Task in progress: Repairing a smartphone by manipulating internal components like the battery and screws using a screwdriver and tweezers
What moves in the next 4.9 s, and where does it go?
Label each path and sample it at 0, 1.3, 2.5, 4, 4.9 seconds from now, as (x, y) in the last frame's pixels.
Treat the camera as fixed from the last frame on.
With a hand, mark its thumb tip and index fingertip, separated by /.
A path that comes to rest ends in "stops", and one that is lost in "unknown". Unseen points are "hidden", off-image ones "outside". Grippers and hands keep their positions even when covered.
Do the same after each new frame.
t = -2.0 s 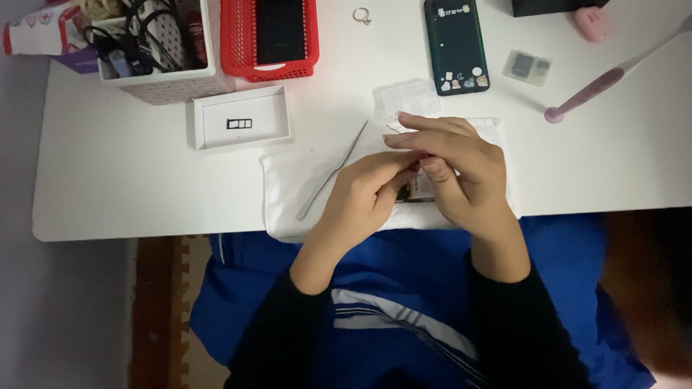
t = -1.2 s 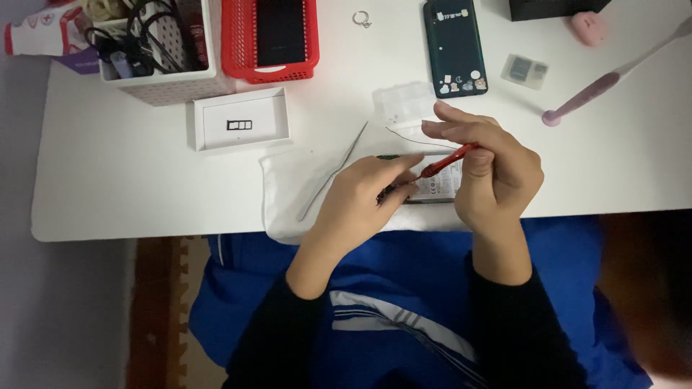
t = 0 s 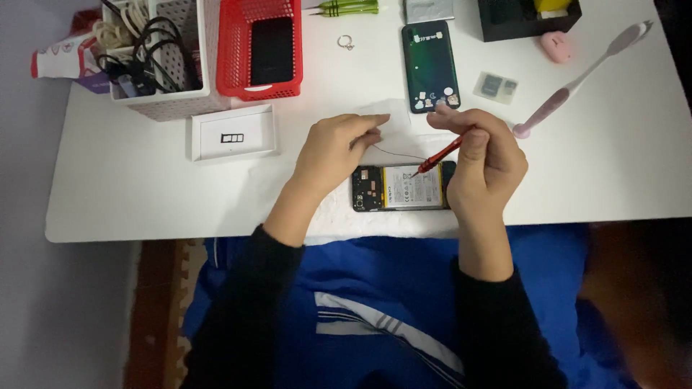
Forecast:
red precision screwdriver: (439, 157) (431, 160) (401, 156) (384, 183) (365, 191)
clear plastic compartment box: (382, 115) (383, 113) (359, 112) stops
left hand: (377, 134)/(387, 116) (365, 121)/(379, 112) (364, 220)/(370, 167) (377, 196)/(382, 162) (388, 197)/(381, 179)
right hand: (481, 131)/(454, 118) (469, 131)/(444, 123) (392, 154)/(394, 159) (364, 191)/(382, 194) (361, 190)/(356, 184)

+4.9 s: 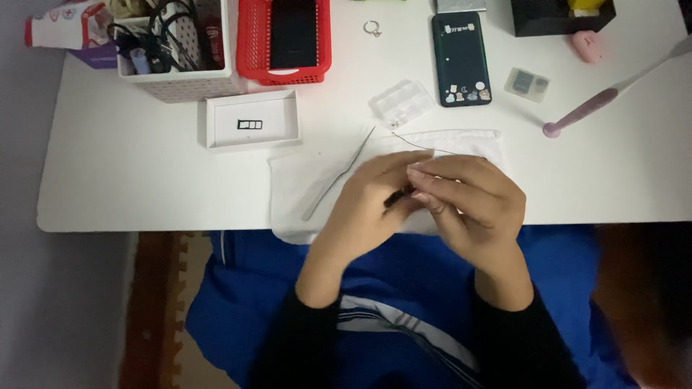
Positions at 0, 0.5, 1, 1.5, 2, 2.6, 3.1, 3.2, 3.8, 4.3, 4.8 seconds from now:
red precision screwdriver: (413, 188) hidden hidden hidden (417, 189) (413, 189) (421, 184) (422, 184) (432, 179) (462, 148) (441, 135)
left hand: (434, 195)/(427, 176) (423, 193)/(423, 196) (437, 206)/(411, 175) (429, 200)/(408, 190) (430, 195)/(430, 175) (438, 203)/(425, 182) (423, 196)/(420, 197) (425, 194)/(425, 190) (423, 194)/(429, 184) (384, 157)/(386, 126) (406, 159)/(399, 119)
right hand: (413, 187)/(410, 181) (412, 185)/(411, 179) (412, 185)/(411, 178) (411, 183)/(410, 178) (415, 184)/(413, 177) (412, 187)/(409, 178) (413, 185)/(409, 175) (416, 184)/(413, 174) (417, 183)/(433, 146) (467, 143)/(468, 139) (446, 133)/(448, 130)

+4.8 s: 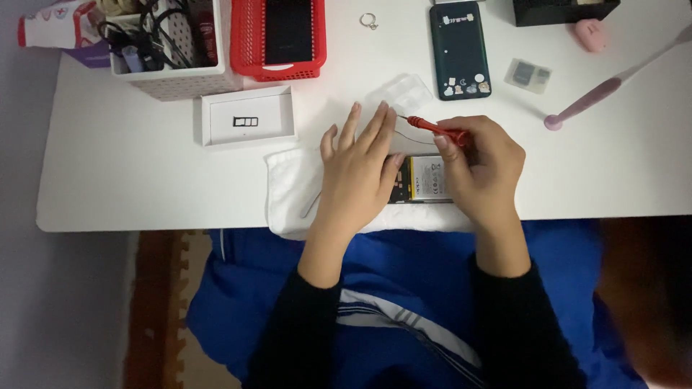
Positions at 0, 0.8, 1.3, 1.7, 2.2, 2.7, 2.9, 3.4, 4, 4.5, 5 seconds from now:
red precision screwdriver: (436, 129) (449, 128) (429, 156) (426, 160) (423, 162) (420, 163) (409, 168) (392, 165) (392, 168) stops
left hand: (401, 154)/(393, 113) (406, 153)/(394, 115) (370, 191)/(378, 164) (374, 202)/(370, 171) (375, 201)/(370, 169) (374, 198)/(369, 171) (384, 188)/(391, 172) (397, 181)/(393, 174) (411, 171)/(407, 165) (402, 178)/(394, 170) (410, 182)/(396, 159)
right hand: (442, 126)/(443, 123) (459, 122)/(460, 124) (437, 144)/(441, 146) (435, 146)/(437, 145) (432, 149)/(435, 148) (423, 152)/(429, 152) (386, 169)/(396, 168) (393, 162)/(378, 145) (396, 166)/(382, 148) (397, 166)/(380, 146) (398, 161)/(383, 143)

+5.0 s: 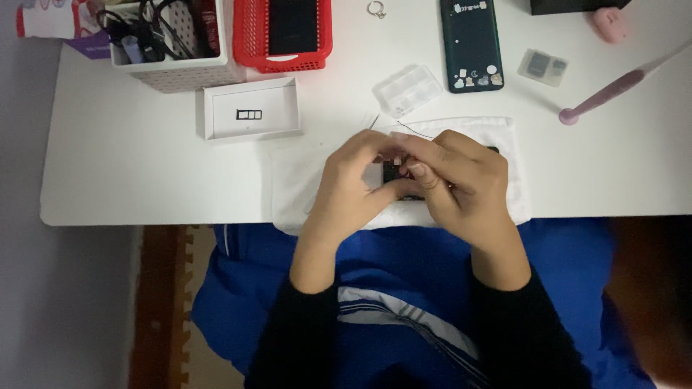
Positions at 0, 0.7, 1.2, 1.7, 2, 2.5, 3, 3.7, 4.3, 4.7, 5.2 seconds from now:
red precision screwdriver: (408, 164) (408, 162) (409, 163) (408, 165) (408, 165) (414, 164) (439, 165) (459, 128) (446, 119) (443, 121) (453, 120)
left hand: (421, 179)/(406, 154) (416, 173)/(414, 155) (415, 174)/(410, 166) (420, 179)/(408, 160) (417, 180)/(406, 164) (411, 175)/(419, 164) (418, 173)/(427, 158) (409, 154)/(400, 132) (408, 144)/(402, 115) stops
right hand: (409, 156)/(393, 138) (408, 155)/(394, 139) (409, 157)/(393, 141) (409, 159)/(393, 143) (409, 164)/(393, 146) (415, 162)/(399, 140) (414, 167)/(431, 118) (465, 117)/(460, 119) (451, 115)/(450, 111) (446, 118)/(444, 116) (458, 111)/(457, 110)

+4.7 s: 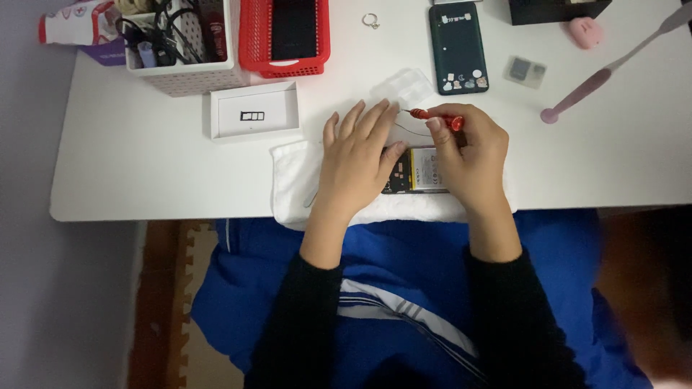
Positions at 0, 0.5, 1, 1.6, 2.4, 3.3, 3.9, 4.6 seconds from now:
red precision screwdriver: (432, 117) (441, 116) (448, 136) (412, 159) (406, 162) (385, 172) (380, 179) (384, 179)
left hand: (403, 143)/(395, 110) (404, 142)/(396, 111) (367, 140)/(388, 110) (378, 172)/(390, 166) (386, 179)/(392, 175) (398, 177)/(396, 173) (391, 180)/(394, 177) (408, 193)/(395, 175)
right hand: (435, 114)/(433, 112) (445, 107)/(445, 108) (462, 114)/(446, 127) (409, 146)/(405, 159) (384, 159)/(388, 166) (387, 166)/(369, 146) (382, 176)/(364, 157) (384, 178)/(368, 155)

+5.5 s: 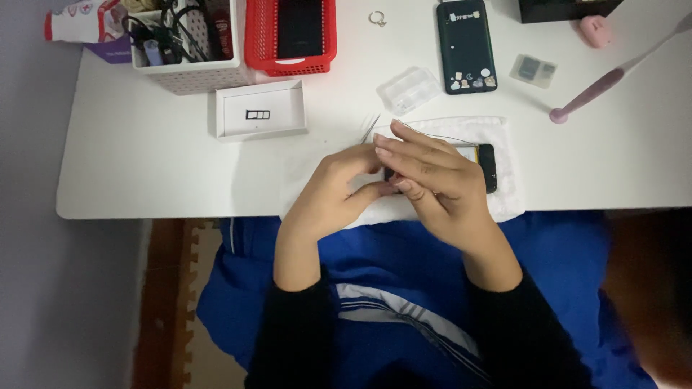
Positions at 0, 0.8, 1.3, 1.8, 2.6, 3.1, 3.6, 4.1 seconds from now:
left hand: (399, 185)/(395, 173) (404, 178)/(382, 177) (408, 188)/(392, 165) (406, 176)/(406, 174) (404, 179)/(404, 175) (405, 180)/(403, 177) (403, 177)/(404, 178) (415, 185)/(392, 172)

